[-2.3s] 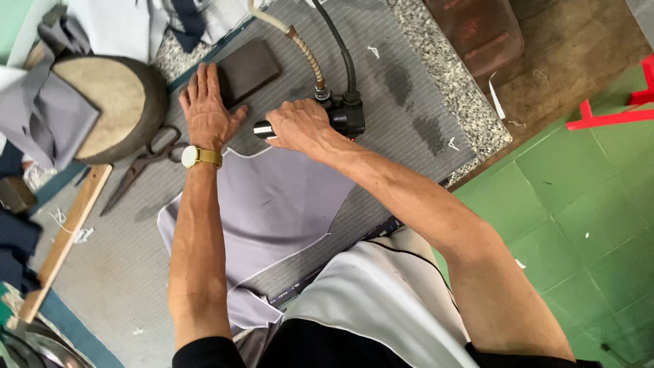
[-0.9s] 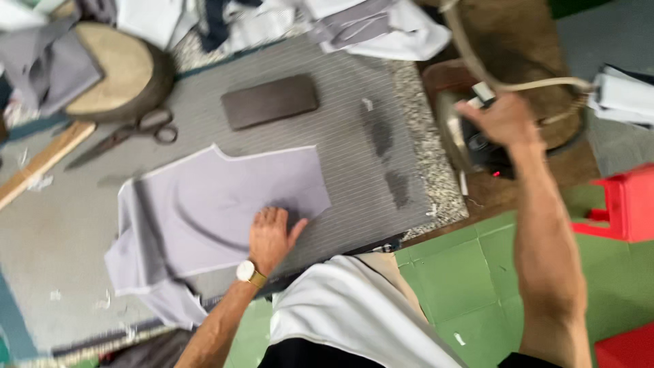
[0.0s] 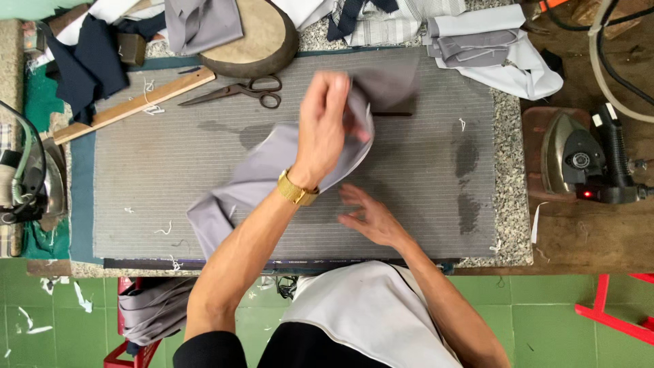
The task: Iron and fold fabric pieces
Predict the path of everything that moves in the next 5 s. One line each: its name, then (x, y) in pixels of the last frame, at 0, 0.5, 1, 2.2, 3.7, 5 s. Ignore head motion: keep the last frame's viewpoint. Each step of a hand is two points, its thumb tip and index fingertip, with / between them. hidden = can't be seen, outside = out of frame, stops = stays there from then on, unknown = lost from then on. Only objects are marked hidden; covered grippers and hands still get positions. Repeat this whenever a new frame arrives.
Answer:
long lavender trouser panel: (281, 164) (304, 131) (251, 127) (291, 194) (282, 188) (290, 183)
right hand: (340, 218)/(345, 183) (312, 154)/(326, 157) (438, 150)/(426, 132) (439, 227)/(431, 214) (444, 180)/(450, 176) (405, 200)/(426, 180)

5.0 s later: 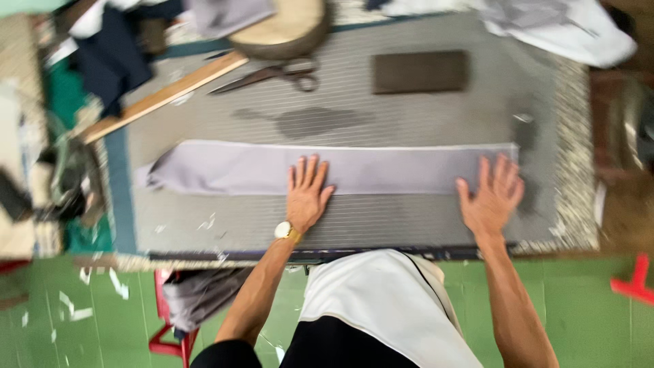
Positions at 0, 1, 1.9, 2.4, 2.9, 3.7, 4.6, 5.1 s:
black steam iron with hose: (639, 125) (639, 125) (639, 125) (639, 125) (639, 125) (639, 125) outside (510, 168)
long lavender trouser panel: (332, 170) (326, 172) (314, 170) (305, 171) stops
left hand: (332, 188)/(324, 164) (152, 180)/(150, 173) (167, 172)/(159, 157) (293, 185)/(286, 162) (300, 181)/(290, 155) (362, 198)/(358, 168) (394, 219)/(378, 192) (366, 212)/(346, 188)
right hand: (458, 183)/(483, 160) (457, 183)/(484, 160) (453, 182)/(481, 160) (460, 181)/(480, 160) (463, 180)/(483, 160) (469, 192)/(483, 170) outside (482, 172)/(502, 154)

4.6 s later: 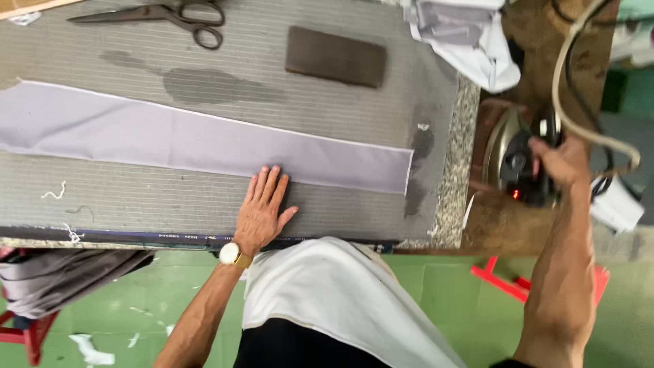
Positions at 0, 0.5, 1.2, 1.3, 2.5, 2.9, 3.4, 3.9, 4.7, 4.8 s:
black steam iron with hose: (521, 158) (410, 173) (408, 197) (412, 198) (312, 181) (340, 196) (336, 196) (237, 172) (196, 163) (176, 155)
long lavender trouser panel: (199, 141) (199, 141) (199, 141) (199, 141) (199, 141) (203, 136) (214, 136) stops
left hand: (295, 209)/(282, 178) (267, 197)/(248, 168) (259, 186)/(241, 155) (258, 187)/(240, 155) outside outside (1, 152)/outside (74, 169)/(57, 142) (64, 170)/(49, 142) (59, 169)/(48, 141)
right hand: (533, 148)/(538, 144) (379, 177)/(401, 161) (375, 206)/(393, 203) (376, 206)/(395, 204) (236, 201)/(263, 196) (274, 205)/(299, 201) (267, 206)/(295, 194) (137, 201)/(162, 185) (80, 186)/(107, 170) (54, 174)/(81, 160)

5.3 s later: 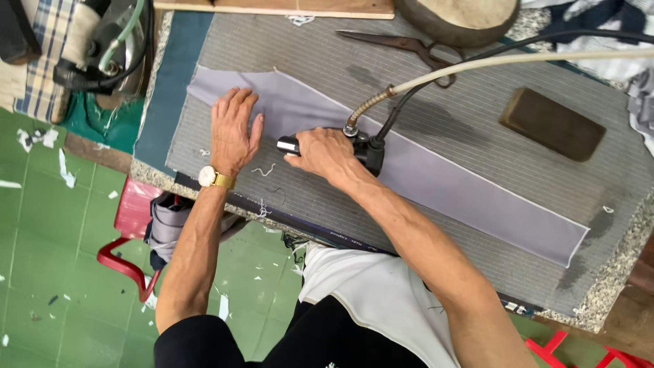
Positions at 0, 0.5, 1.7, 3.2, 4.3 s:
black steam iron with hose: (334, 151) (436, 201) (373, 174) (466, 212) (597, 267)
dark rectangular pressing block: (552, 125) (552, 125) (213, 141) (344, 166) (344, 166)
left hand: (264, 117)/(259, 98) (433, 132)/(446, 99) (227, 181)/(213, 138) (383, 236)/(383, 214) (405, 254)/(407, 233)
right hand: (289, 159)/(304, 151) (395, 209)/(405, 202) (327, 185)/(344, 178) (423, 217)/(433, 214) (554, 275)/(561, 269)

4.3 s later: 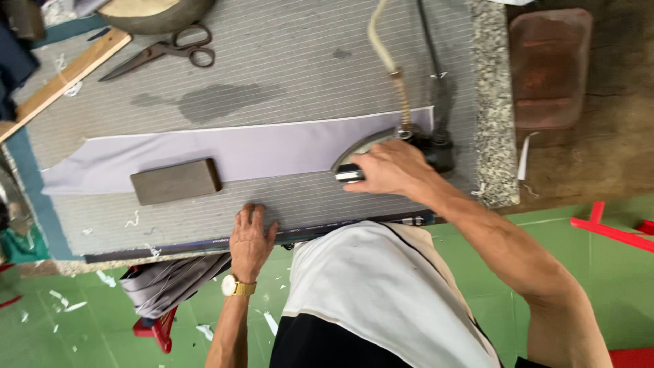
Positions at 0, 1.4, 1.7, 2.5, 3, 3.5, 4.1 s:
black steam iron with hose: (390, 156) (430, 121) (418, 106) (131, 166) (154, 160) (372, 116) (576, 80)
dark rectangular pressing block: (176, 182) (353, 166) (398, 161) (400, 170) stops
left hand: (275, 226)/(263, 208) (354, 189)/(364, 164) (381, 191)/(380, 173) (203, 241)/(197, 230) (196, 244)/(190, 236) (205, 235)/(198, 232) (209, 225)/(197, 228)
right hand: (343, 189)/(366, 176) (390, 133)/(409, 122) (384, 131)/(407, 113) (83, 198)/(102, 174) (106, 187)/(135, 168) (330, 140)/(344, 122) (551, 46)/(581, 76)

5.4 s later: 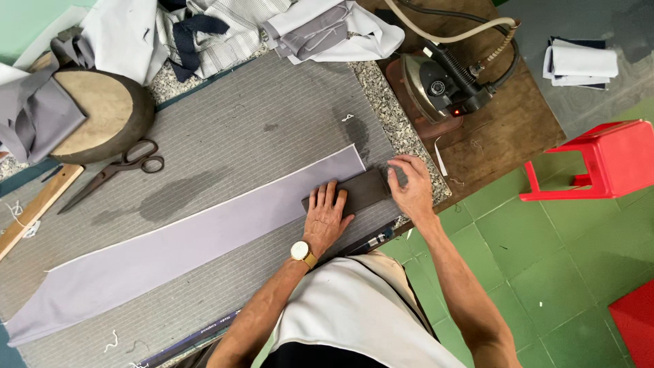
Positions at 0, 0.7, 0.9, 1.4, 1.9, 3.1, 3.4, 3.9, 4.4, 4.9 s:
long lavender trouser panel: (192, 243) (223, 226) (255, 231) (427, 237) (612, 157) hidden hidden hidden hidden hidden
dark rectangular pressing block: (347, 194) (272, 96) (272, 96) (272, 96) (272, 96) (272, 96) (272, 96) (272, 96) (272, 96) (247, 107)
left hand: (352, 216)/(345, 192) (269, 243)/(283, 236) (253, 243)/(264, 231) (356, 202)/(356, 192) (653, 25)/(646, 15) (332, 282)/(336, 280) (248, 339)/(257, 331) outside outside outside
right hand: (391, 169)/(389, 163) (317, 190)/(320, 183) (346, 221)/(346, 214) (597, 335)/(580, 331) outside/(648, 272) (466, 186)/(457, 185) (320, 227)/(314, 225) (283, 211)/(273, 199) (289, 218)/(280, 201) (224, 158)/(213, 130)

